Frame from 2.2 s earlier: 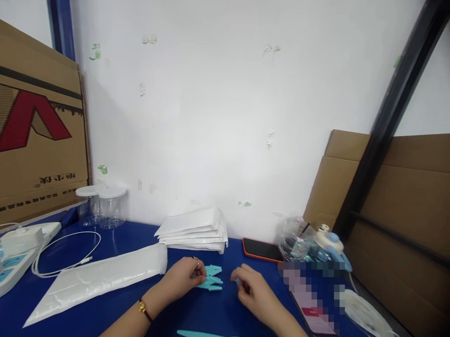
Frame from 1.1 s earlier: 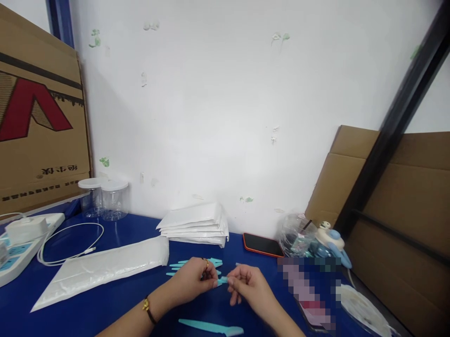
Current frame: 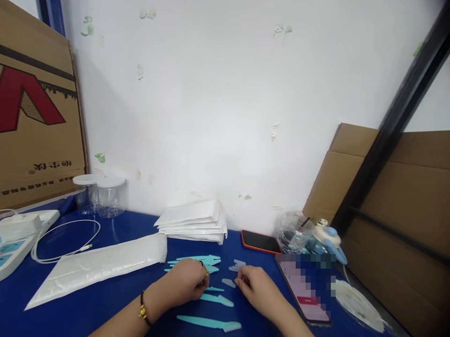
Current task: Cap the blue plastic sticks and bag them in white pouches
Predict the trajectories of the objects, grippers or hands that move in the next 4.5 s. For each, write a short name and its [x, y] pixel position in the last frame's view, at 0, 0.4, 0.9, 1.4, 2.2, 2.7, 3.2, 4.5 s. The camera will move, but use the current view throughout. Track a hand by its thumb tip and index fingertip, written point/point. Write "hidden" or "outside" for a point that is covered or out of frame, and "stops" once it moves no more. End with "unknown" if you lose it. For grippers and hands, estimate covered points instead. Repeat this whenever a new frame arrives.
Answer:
blue plastic stick: [204, 287] [203, 289] [203, 288] [204, 289] [207, 297] stops
blue plastic stick: hidden hidden hidden hidden [198, 272] [210, 270] [210, 275] [211, 293]
small clear cap: [229, 282] [229, 282] [231, 285] [228, 292] [230, 296] [230, 296] [230, 296] hidden
small clear cap: hidden hidden hidden hidden [249, 290] [238, 268] [233, 274] [232, 303]
left hand: [197, 287]/[202, 294] [196, 288]/[205, 294] [194, 289]/[206, 293] [195, 287]/[206, 292] [199, 268]/[198, 273] [217, 270]/[214, 279] [219, 276]/[219, 287] [208, 270]/[207, 276]
right hand: [240, 284]/[238, 286] [237, 285]/[231, 282] [239, 289]/[236, 286] [234, 294]/[232, 297] [258, 293]/[249, 290] [244, 270]/[243, 273] [238, 276]/[234, 280] [235, 280]/[236, 282]

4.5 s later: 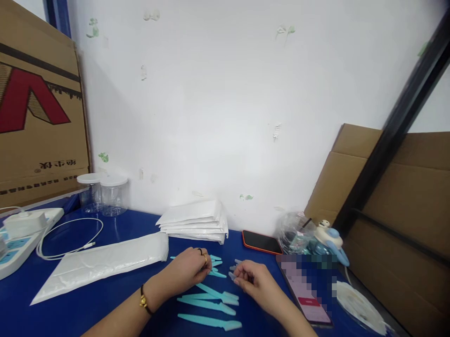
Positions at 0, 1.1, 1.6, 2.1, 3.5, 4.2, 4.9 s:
blue plastic stick: hidden [198, 265] [212, 265] [213, 268] [211, 286] hidden hidden
blue plastic stick: hidden hidden hidden hidden [206, 269] [211, 279] hidden
small clear cap: [232, 275] [221, 282] [221, 282] [221, 282] hidden hidden hidden
small clear cap: hidden [259, 276] [242, 266] [234, 271] [228, 289] hidden hidden
small clear cap: hidden hidden hidden hidden [226, 273] [227, 287] hidden
left hand: [209, 269]/[208, 275] [197, 263]/[199, 267] [207, 262]/[210, 268] [209, 267]/[214, 271] [207, 268]/[208, 270] [212, 279]/[213, 276] [223, 264]/[225, 262]
right hand: [237, 280]/[237, 282] [265, 281]/[261, 279] [250, 269]/[246, 271] [239, 273]/[235, 274] [233, 275]/[230, 281] [238, 276]/[223, 262] [232, 277]/[212, 270]

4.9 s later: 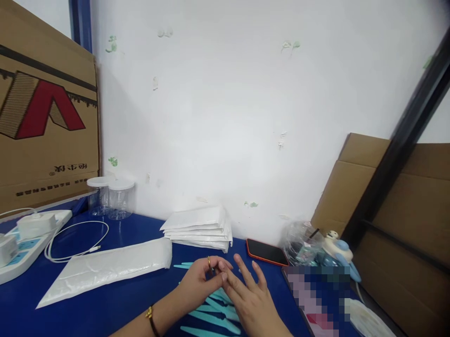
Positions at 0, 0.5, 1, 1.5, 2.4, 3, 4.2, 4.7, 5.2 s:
blue plastic stick: hidden hidden hidden hidden [207, 267] [203, 267] [212, 284] stops
blue plastic stick: [204, 264] [204, 264] [204, 264] [204, 264] [204, 264] [204, 264] [204, 264] [206, 267] [206, 273]
small clear cap: hidden hidden hidden hidden [248, 281] [245, 283] [228, 289] stops
small clear cap: hidden hidden hidden hidden [244, 268] [244, 268] [244, 268] [246, 275] [243, 281]
left hand: [229, 274]/[231, 271] [251, 214]/[257, 194] [257, 225]/[266, 208] [240, 237]/[243, 241] [211, 253]/[207, 238] [202, 271]/[207, 266] [217, 281]/[216, 286] [203, 265]/[204, 267] [202, 267]/[204, 268]
right hand: [237, 288]/[217, 280] [242, 236]/[222, 212] [244, 244]/[223, 222] [240, 267]/[227, 247] [256, 273]/[245, 259] [253, 279]/[243, 281] [236, 289]/[232, 293] [250, 274]/[245, 275] [246, 281]/[242, 280]

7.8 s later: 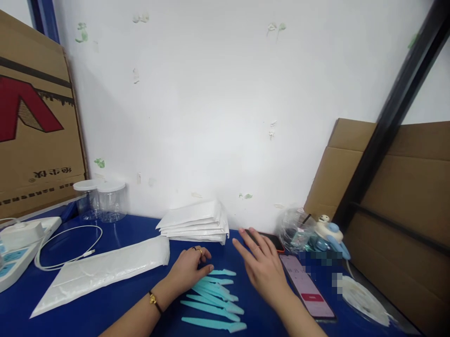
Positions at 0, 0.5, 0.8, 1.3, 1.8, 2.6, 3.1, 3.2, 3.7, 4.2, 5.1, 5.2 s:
bunch of blue plastic sticks: hidden hidden hidden hidden outside outside outside outside [217, 319] [220, 326] outside hidden
left hand: [211, 268]/[210, 261] [208, 264]/[208, 258] [208, 265]/[208, 259] [208, 244]/[210, 240] [245, 255]/[240, 229] [248, 271]/[244, 253] [205, 254]/[202, 230] [203, 293]/[201, 245] [205, 308]/[210, 288] [217, 315]/[218, 299] outside/[227, 333] unknown
right hand: [248, 256]/[233, 241] [255, 222]/[234, 214] [251, 220]/[233, 219] [252, 228]/[231, 225] [247, 259]/[220, 269] [255, 261]/[220, 278] [226, 323]/[215, 260] outside/[216, 265] [226, 312]/[217, 292] [234, 313]/[223, 297] outside/[205, 290] outside

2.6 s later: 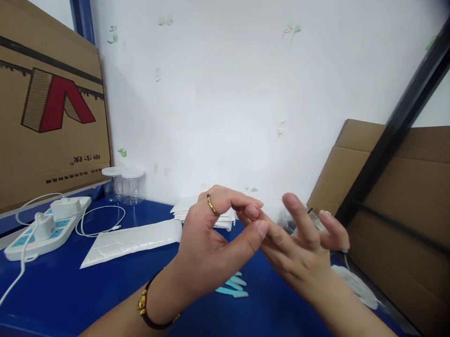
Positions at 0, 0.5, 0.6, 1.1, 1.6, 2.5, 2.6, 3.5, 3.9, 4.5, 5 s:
white bubble pouch: [132, 241] [132, 241] [132, 241] [132, 241] [132, 241] [132, 241] [132, 241] [163, 235] [209, 257] [217, 271] [218, 266]
bunch of blue plastic sticks: [232, 285] [232, 285] [232, 285] [228, 273] [230, 279] [232, 294] [236, 309] [274, 236] [277, 192] [225, 228] hidden
left hand: [258, 224]/[256, 212] [218, 230]/[214, 213] [215, 261]/[211, 227] [214, 276]/[218, 262] [224, 283]/[224, 272] [246, 300]/[233, 290] unknown
right hand: [261, 230]/[235, 236] [233, 285]/[224, 237] [233, 307]/[224, 243] [232, 281]/[224, 266] [238, 282]/[229, 270] [232, 288]/[218, 256] [229, 297]/[220, 290] [260, 214]/[251, 227] [257, 175]/[250, 198] [222, 212]/[224, 214] [233, 219]/[235, 199]

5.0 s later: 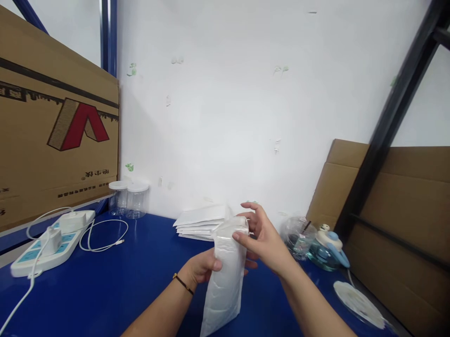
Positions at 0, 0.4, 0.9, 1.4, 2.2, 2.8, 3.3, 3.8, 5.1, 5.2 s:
white bubble pouch: [225, 276] [226, 280] [253, 244] [254, 239] [258, 239] stops
white bubble pouch: [201, 215] [201, 215] [201, 215] [201, 215] [205, 213] [223, 251] [212, 237] [211, 214] [163, 251] [154, 256]
bunch of blue plastic sticks: hidden hidden hidden hidden hidden [253, 278] [240, 277] [227, 277] [234, 279] [234, 279]
left hand: [223, 267]/[248, 255] [234, 247]/[237, 249] [236, 253]/[243, 265] [232, 249]/[235, 252] [202, 223]/[210, 225] [211, 231]/[205, 225] [206, 216]/[203, 208] [210, 201]/[207, 189] [140, 233]/[137, 225] [134, 238]/[133, 226]
right hand: [237, 231]/[239, 212] [254, 248]/[246, 234] [280, 226]/[276, 231] [276, 234]/[276, 235] [225, 222]/[222, 220] [251, 305]/[250, 255] [240, 289]/[238, 264] [236, 290]/[233, 265] [268, 274]/[264, 269] [269, 281]/[263, 275]

